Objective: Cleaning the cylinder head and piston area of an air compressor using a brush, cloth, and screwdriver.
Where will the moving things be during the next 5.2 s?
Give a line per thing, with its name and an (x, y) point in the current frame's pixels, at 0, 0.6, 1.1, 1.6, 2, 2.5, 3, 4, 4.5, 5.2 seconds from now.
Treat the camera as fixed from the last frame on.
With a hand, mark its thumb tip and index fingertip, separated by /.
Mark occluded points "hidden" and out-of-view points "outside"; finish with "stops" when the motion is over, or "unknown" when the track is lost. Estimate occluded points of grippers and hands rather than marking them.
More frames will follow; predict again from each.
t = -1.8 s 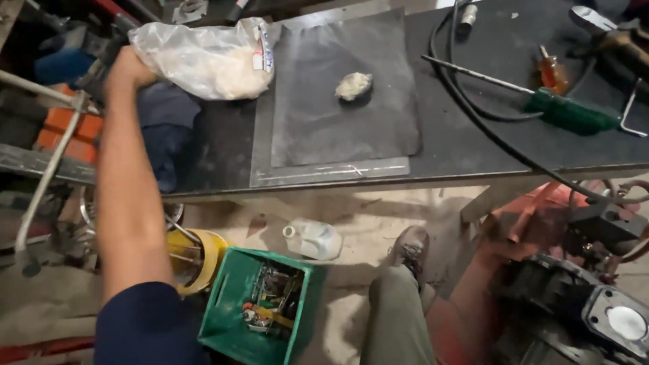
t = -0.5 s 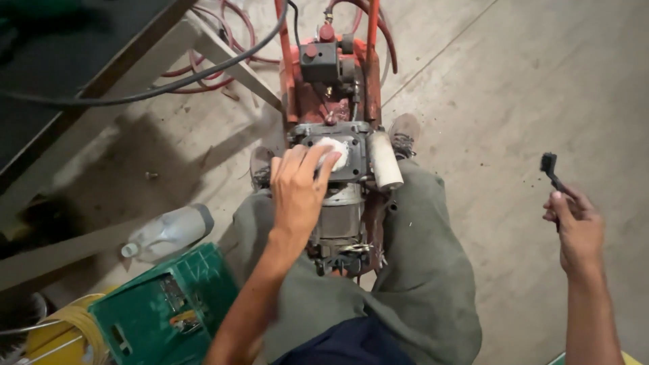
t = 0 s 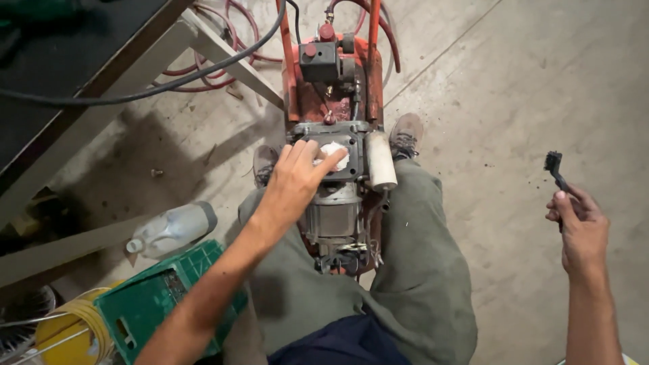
small black brush: (561, 184) (504, 173) (393, 169) (370, 167) (362, 181) (368, 200) (369, 153) (373, 182) (374, 162) (402, 133)
left hand: (313, 160)/(342, 148) (358, 192)/(343, 154) (362, 186)/(346, 148) (343, 201)/(342, 148) (342, 207)/(341, 148) (341, 210)/(341, 148) (343, 213)/(343, 148) (343, 217)/(343, 150) (344, 214)/(342, 149) (350, 215)/(341, 149)
right hand: (560, 193)/(562, 186) (505, 187)/(504, 175) (396, 185)/(391, 161) (364, 179)/(362, 159) (358, 190)/(355, 166) (366, 199)/(364, 180) (366, 162)/(364, 144) (364, 185)/(364, 169) (364, 173)/(362, 156) (393, 142)/(395, 132)

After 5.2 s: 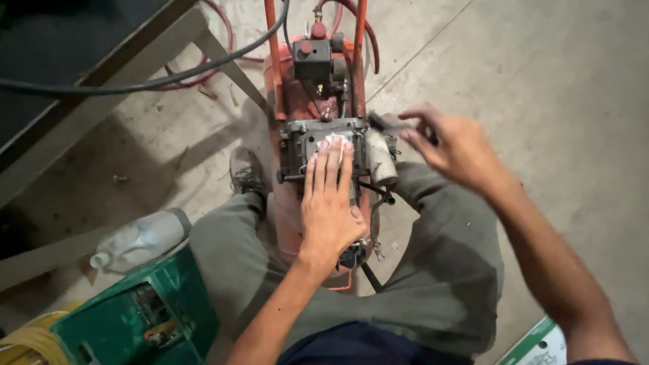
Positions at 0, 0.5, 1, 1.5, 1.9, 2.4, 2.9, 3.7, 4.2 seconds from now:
white cotton wad: (336, 145) (334, 147) (334, 145) (334, 146) (334, 145) (333, 146) (332, 148) (334, 155) (336, 159)
small black brush: (408, 129) (365, 114) (356, 119) (369, 121) (364, 122) (372, 118) (372, 123) (327, 124) (409, 191)
left hand: (355, 211)/(347, 145) (356, 211)/(346, 145) (354, 210)/(345, 146) (355, 212)/(344, 146) (355, 213)/(345, 147) (354, 213)/(344, 146) (353, 210)/(343, 147) (350, 213)/(346, 155) (342, 155)/(334, 158)
right hand: (400, 137)/(400, 128) (349, 121)/(343, 114) (356, 124)/(349, 116) (366, 124)/(360, 118) (364, 123)/(359, 117) (359, 126)/(354, 118) (356, 133)/(360, 126) (297, 145)/(302, 140) (385, 192)/(377, 187)

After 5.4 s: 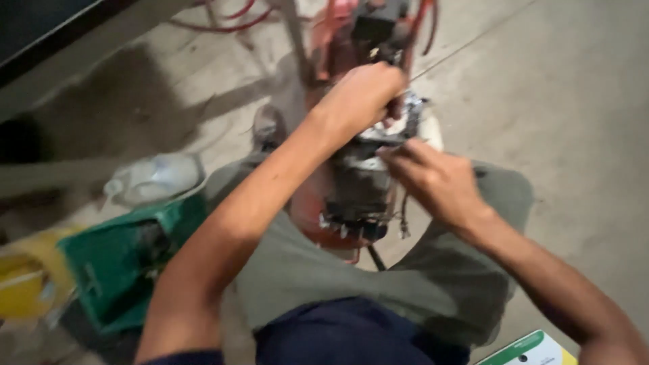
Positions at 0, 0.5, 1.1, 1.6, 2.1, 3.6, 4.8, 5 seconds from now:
white cotton wad: (385, 128) (381, 126) (378, 125) (387, 126) (391, 123) (390, 101) (320, 92) (269, 114)
small black brush: (421, 159) (446, 162) (415, 145) (472, 82) (443, 77) (461, 48) (471, 91) (460, 122)
left hand: (372, 110)/(388, 119) (370, 108)/(386, 119) (366, 108)/(383, 122) (378, 106)/(386, 119) (373, 111)/(389, 117) (400, 110)/(399, 109) (312, 73)/(310, 67) (260, 105)/(260, 90)
right hand: (386, 160)/(382, 152) (404, 156)/(397, 144) (382, 146)/(375, 140) (442, 101)/(434, 101) (419, 110)/(412, 113) (443, 103)/(422, 106) (425, 94)/(423, 91) (420, 134)/(417, 126)

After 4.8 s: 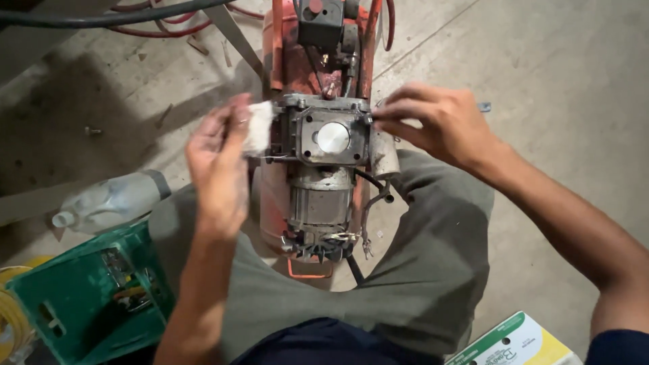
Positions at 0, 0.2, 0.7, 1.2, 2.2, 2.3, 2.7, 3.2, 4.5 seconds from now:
white cotton wad: (258, 128) (212, 147) (196, 183) (182, 206) (188, 202) (188, 203) (187, 204) (170, 221) (155, 236)
small black brush: (426, 114) (419, 145) (424, 143) (388, 162) (405, 118) (372, 112) (440, 142) (431, 185) (417, 223)
left hand: (244, 109)/(244, 100) (199, 139)/(200, 120) (174, 154)/(197, 160) (176, 178)/(194, 191) (181, 179)/(200, 194) (182, 178)/(200, 194) (180, 180)/(201, 200) (166, 201)/(180, 234) (149, 218)/(163, 247)
right hand: (378, 118)/(376, 115) (378, 158)/(374, 151) (379, 152)/(383, 154) (344, 176)/(335, 167) (354, 122)/(358, 119) (326, 122)/(331, 117) (401, 143)/(407, 137) (384, 182)/(388, 181) (373, 231)/(374, 221)

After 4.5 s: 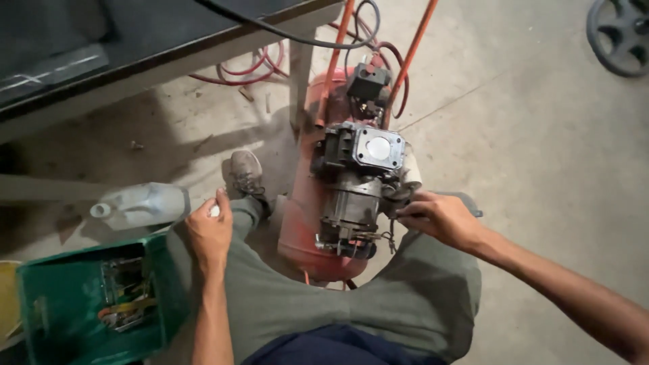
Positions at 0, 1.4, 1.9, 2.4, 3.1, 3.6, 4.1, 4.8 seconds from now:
white cotton wad: (215, 211) outside outside outside hidden hidden hidden hidden
small black brush: (434, 212) outside outside outside hidden hidden hidden hidden
dark blue cloth: hidden outside outside hidden outside (399, 363) (424, 270) (402, 212)
left hand: (218, 193)/(222, 219) outside unknown
right hand: (399, 219)/(399, 213) (238, 139)/(222, 125) (290, 201)/(271, 178) unknown

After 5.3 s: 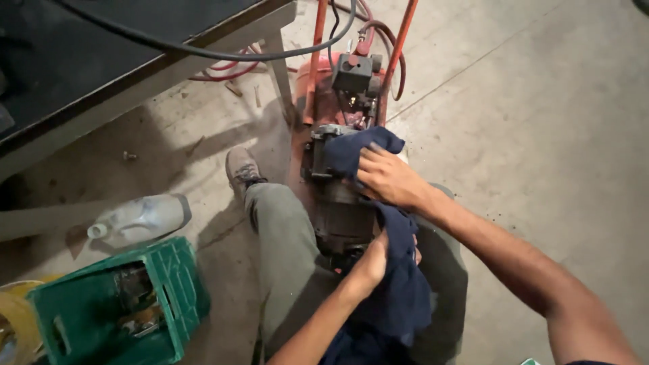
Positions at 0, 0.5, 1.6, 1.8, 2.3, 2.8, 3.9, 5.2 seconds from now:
dark blue cloth: (396, 243) (404, 265) (357, 193) (374, 198) (354, 189) (356, 189) (358, 190) (359, 197)
left hand: (399, 236)/(420, 238) (412, 274)/(414, 275) (363, 212)/(365, 162) (364, 213)/(365, 163) (348, 217)/(343, 166) stops
right hand: (354, 185)/(361, 175) (384, 210)/(378, 211) (377, 179)/(381, 176) (406, 200)/(408, 206) (364, 191)/(365, 177) (372, 191)/(372, 176) (368, 189)/(382, 185) (374, 173)/(376, 167)

